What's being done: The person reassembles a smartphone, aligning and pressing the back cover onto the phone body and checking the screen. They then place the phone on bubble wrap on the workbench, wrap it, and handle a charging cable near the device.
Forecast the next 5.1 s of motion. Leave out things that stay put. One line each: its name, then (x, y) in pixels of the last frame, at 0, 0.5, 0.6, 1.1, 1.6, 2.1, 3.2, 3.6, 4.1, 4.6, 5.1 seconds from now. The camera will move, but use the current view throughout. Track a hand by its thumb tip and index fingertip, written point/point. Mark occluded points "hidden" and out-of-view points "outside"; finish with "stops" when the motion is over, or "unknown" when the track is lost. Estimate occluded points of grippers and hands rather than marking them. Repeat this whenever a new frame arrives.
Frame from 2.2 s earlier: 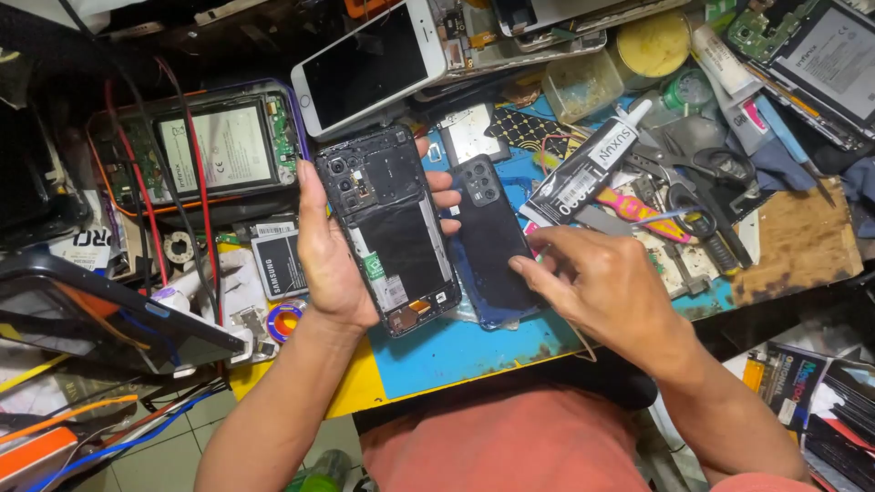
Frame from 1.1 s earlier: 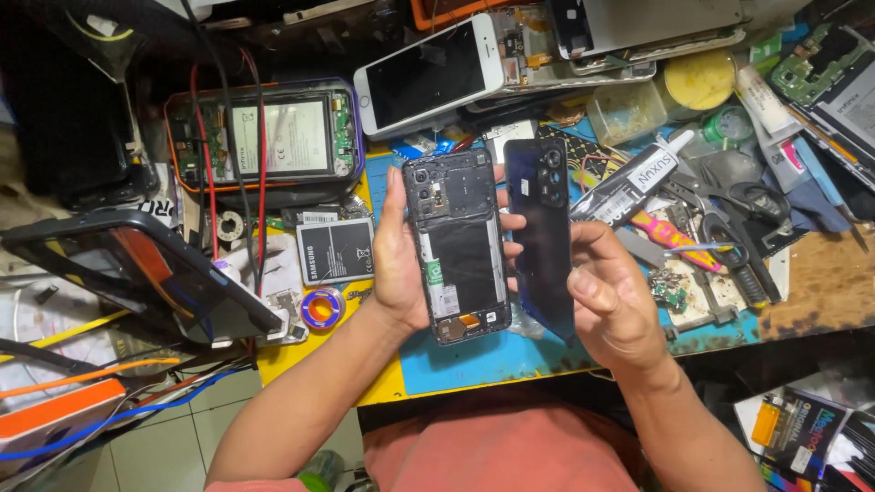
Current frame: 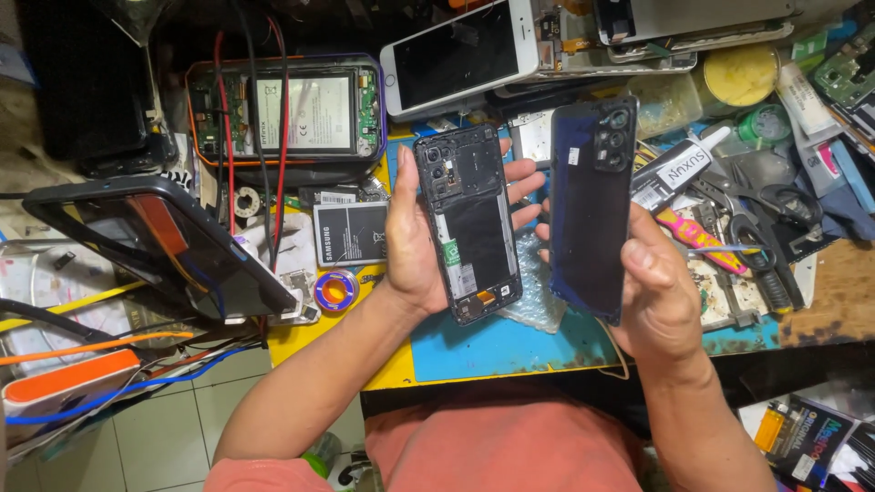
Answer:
dark smartphone: (469, 224) (470, 227) (474, 228) (480, 234) (472, 231) (482, 240) (473, 232) (473, 232) (473, 233) (521, 278) (536, 254)
dark blue phone back cover: (592, 208) (601, 189) (599, 183) (553, 181) (553, 181) (561, 188) (522, 225) (478, 229) (476, 232) (518, 278) (536, 254)
left hand: (401, 150)/(507, 145) (403, 149)/(511, 144) (409, 150)/(518, 147) (415, 154)/(526, 157) (401, 168)/(498, 147) (413, 160)/(530, 159) (414, 171)/(521, 160) (412, 178)/(506, 160) (412, 180)/(501, 152) (537, 291)/(572, 249) (541, 249)/(537, 257)
right hand: (625, 249)/(582, 198) (660, 211)/(613, 170) (654, 204)/(625, 175) (606, 209)/(633, 157) (521, 268)/(517, 254) (645, 220)/(595, 179) (539, 308)/(543, 231) (473, 307)/(491, 247) (464, 318)/(482, 254) (545, 240)/(538, 178) (545, 189)/(540, 184)

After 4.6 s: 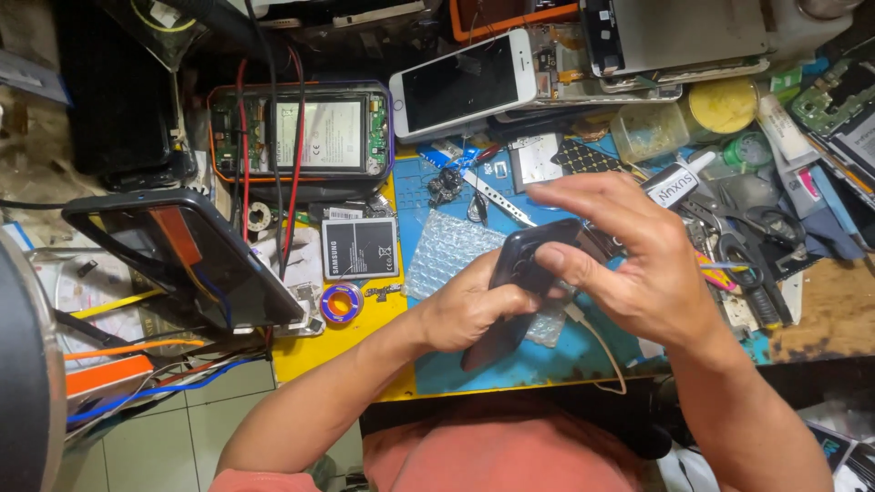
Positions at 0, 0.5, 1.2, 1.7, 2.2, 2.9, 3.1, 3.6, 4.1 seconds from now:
dark smartphone: (520, 290) (534, 267) (522, 264) (509, 243) (507, 238) (518, 251) stops
dark blue phone back cover: (517, 290) (534, 267) (525, 263) (510, 243) (507, 237) (519, 250) stops
small SIM card tray: hidden hidden (521, 279) (507, 256) (507, 264) (542, 234) (541, 240) (536, 237) (533, 241)
left hand: (535, 303)/(568, 264) (538, 263)/(535, 270) (529, 246)/(540, 233) (510, 215)/(518, 210) (508, 211)/(511, 211) (533, 242)/(541, 245) (540, 248)/(539, 257) (532, 243)/(536, 257) (528, 238)/(533, 256)
right hand: (542, 254)/(535, 196) (542, 206)/(537, 201) (583, 205)/(570, 195) (521, 257)/(522, 241) (515, 271)/(519, 268) (556, 246)/(557, 234) (552, 252)/(557, 242) (554, 244)/(549, 234) (545, 255)/(532, 252)

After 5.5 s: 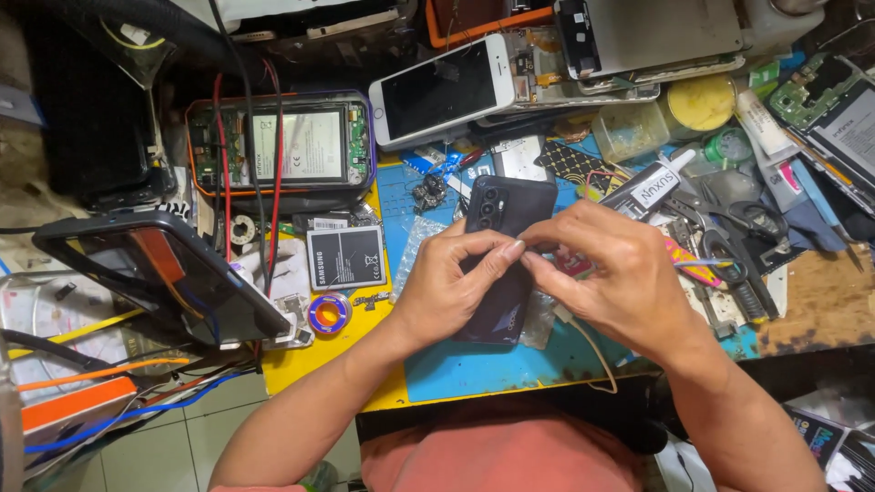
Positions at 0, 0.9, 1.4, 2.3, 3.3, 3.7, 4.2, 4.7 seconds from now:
dark smartphone: (503, 260) (507, 308) (505, 305) (501, 306) (491, 306) (487, 303) (499, 305) (476, 244)
dark blue phone back cover: (503, 260) (504, 307) (503, 305) (499, 306) (486, 305) (483, 302) (496, 305) (476, 244)
small SIM card tray: (522, 245) (592, 246) (588, 244) hidden hidden hidden hidden hidden
left hand: (519, 246)/(528, 261) (522, 274)/(543, 192) (519, 273)/(536, 190) (522, 277)/(543, 199) (524, 273)/(555, 219) (518, 269)/(546, 211) (526, 276)/(551, 214) (484, 222)/(431, 141)
right hand: (527, 252)/(526, 245) (620, 281)/(596, 264) (612, 280)/(586, 264) (610, 275)/(578, 265) (605, 265)/(574, 254) (575, 263)/(543, 229) (571, 254)/(562, 229) (507, 303)/(510, 262)

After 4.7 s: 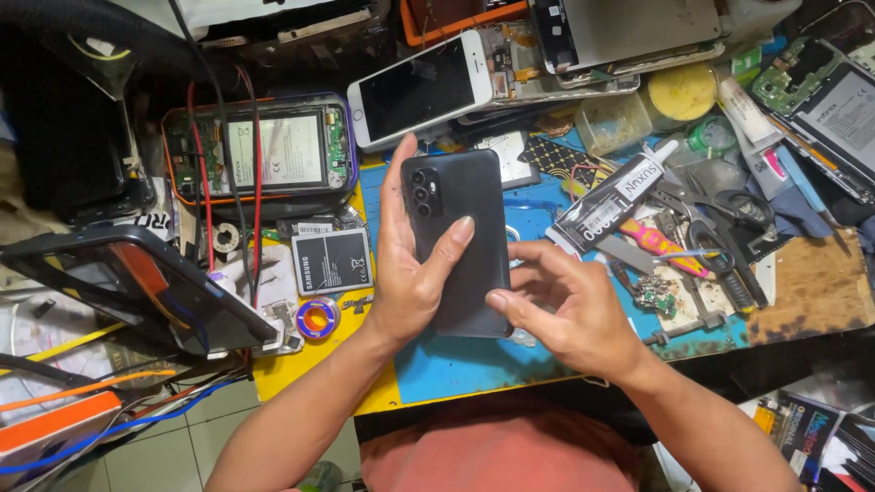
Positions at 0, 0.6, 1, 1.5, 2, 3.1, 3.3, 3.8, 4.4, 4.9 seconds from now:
dark smartphone: (459, 243) (493, 235) (455, 229) (488, 256) (492, 265) (439, 222) (435, 221) (440, 224) (429, 219) (423, 214)
dark blue phone back cover: (459, 243) (490, 241) hidden hidden hidden hidden hidden hidden hidden hidden
Meetoo printed screen film: hidden hidden (458, 228) (489, 255) (492, 264) (549, 387) (703, 258) (681, 160) stops
left hand: (464, 221)/(409, 142) (484, 239)/(472, 165) (409, 216)/(477, 173) (439, 207)/(544, 232) (459, 222)/(548, 240) (374, 176)/(480, 166) (380, 177)/(474, 159) (387, 195)/(481, 162) (388, 195)/(456, 150) (378, 188)/(448, 149)
right hand: (494, 301)/(496, 259) (539, 260)/(536, 241) (463, 310)/(471, 270) (551, 205)/(552, 159) (548, 209)/(556, 191) (671, 415)/(661, 388) (753, 193)/(757, 187) (533, 280)/(533, 234) (508, 298)/(499, 242) (546, 274)/(534, 239)

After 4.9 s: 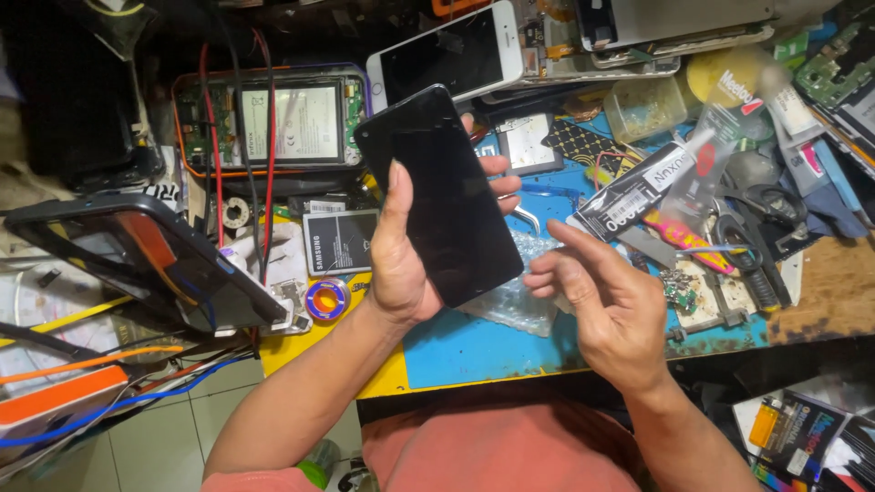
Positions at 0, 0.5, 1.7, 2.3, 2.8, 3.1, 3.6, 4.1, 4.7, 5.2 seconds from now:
dark smartphone: (440, 195) (436, 193) (451, 196) (417, 195) (410, 196) (411, 196) (413, 189) (431, 202) (445, 205) (450, 208)
small white wipe: (645, 326) (645, 326) (650, 321) (480, 286) (495, 273) (487, 280) (513, 272) (532, 281) hidden hidden
left hand: (395, 166)/(469, 128) (371, 173)/(466, 125) (394, 178)/(477, 136) (354, 194)/(435, 117) (348, 201)/(430, 119) (349, 206)/(431, 122) (333, 184)/(439, 113) (349, 174)/(476, 126) (366, 183)/(485, 139) (377, 183)/(493, 139)
right hand: (565, 263)/(553, 226) (634, 255)/(638, 238) (644, 323)/(662, 324) (475, 302)/(517, 287) (486, 279)/(485, 256) (470, 289)/(484, 255) (507, 276)/(520, 253) (528, 288)/(538, 276) (538, 270)/(524, 249) (549, 261)/(579, 219)

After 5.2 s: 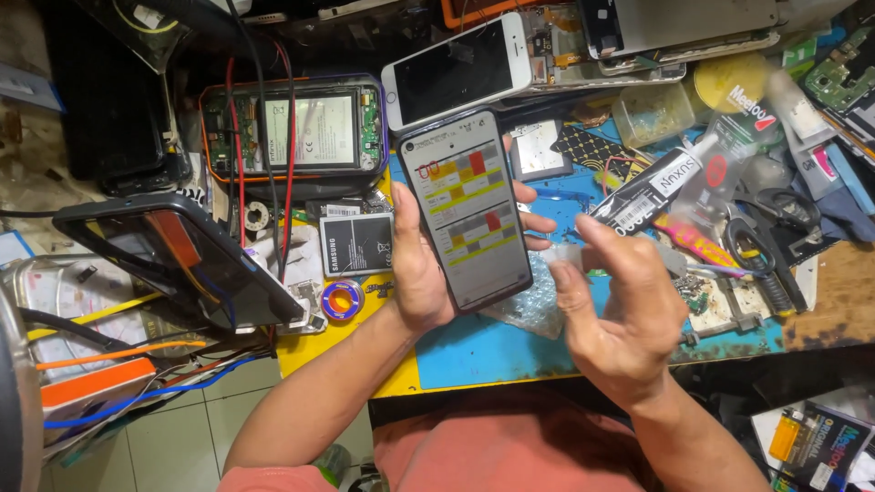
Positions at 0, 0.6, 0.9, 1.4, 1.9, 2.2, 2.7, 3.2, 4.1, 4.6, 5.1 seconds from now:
dark smartphone: (465, 212) (447, 204) (446, 202) (443, 200) (439, 198) (509, 196) (540, 271) (541, 271) (540, 278) (561, 284) (572, 281)
small white wipe: hidden (502, 281) (490, 290) (476, 296) (514, 290) (535, 287) hidden hidden hidden hidden hidden
left hand: (395, 188)/(506, 146) (379, 179)/(479, 138) (372, 179)/(497, 179) (369, 177)/(498, 180) (398, 192)/(440, 124) (401, 189)/(463, 148) (537, 257)/(547, 255) (536, 260)/(533, 267) (526, 284)/(530, 266) (557, 292)/(555, 274) (550, 291)/(556, 278)
right hand: (560, 264)/(590, 223) (512, 300)/(502, 280) (519, 312)/(489, 292) (497, 318)/(474, 298) (508, 295)/(540, 231) (592, 240)/(622, 179) (612, 220)/(605, 206) (606, 225)/(605, 225) (576, 285)/(571, 268) (579, 291)/(577, 277) (598, 296)/(589, 283)

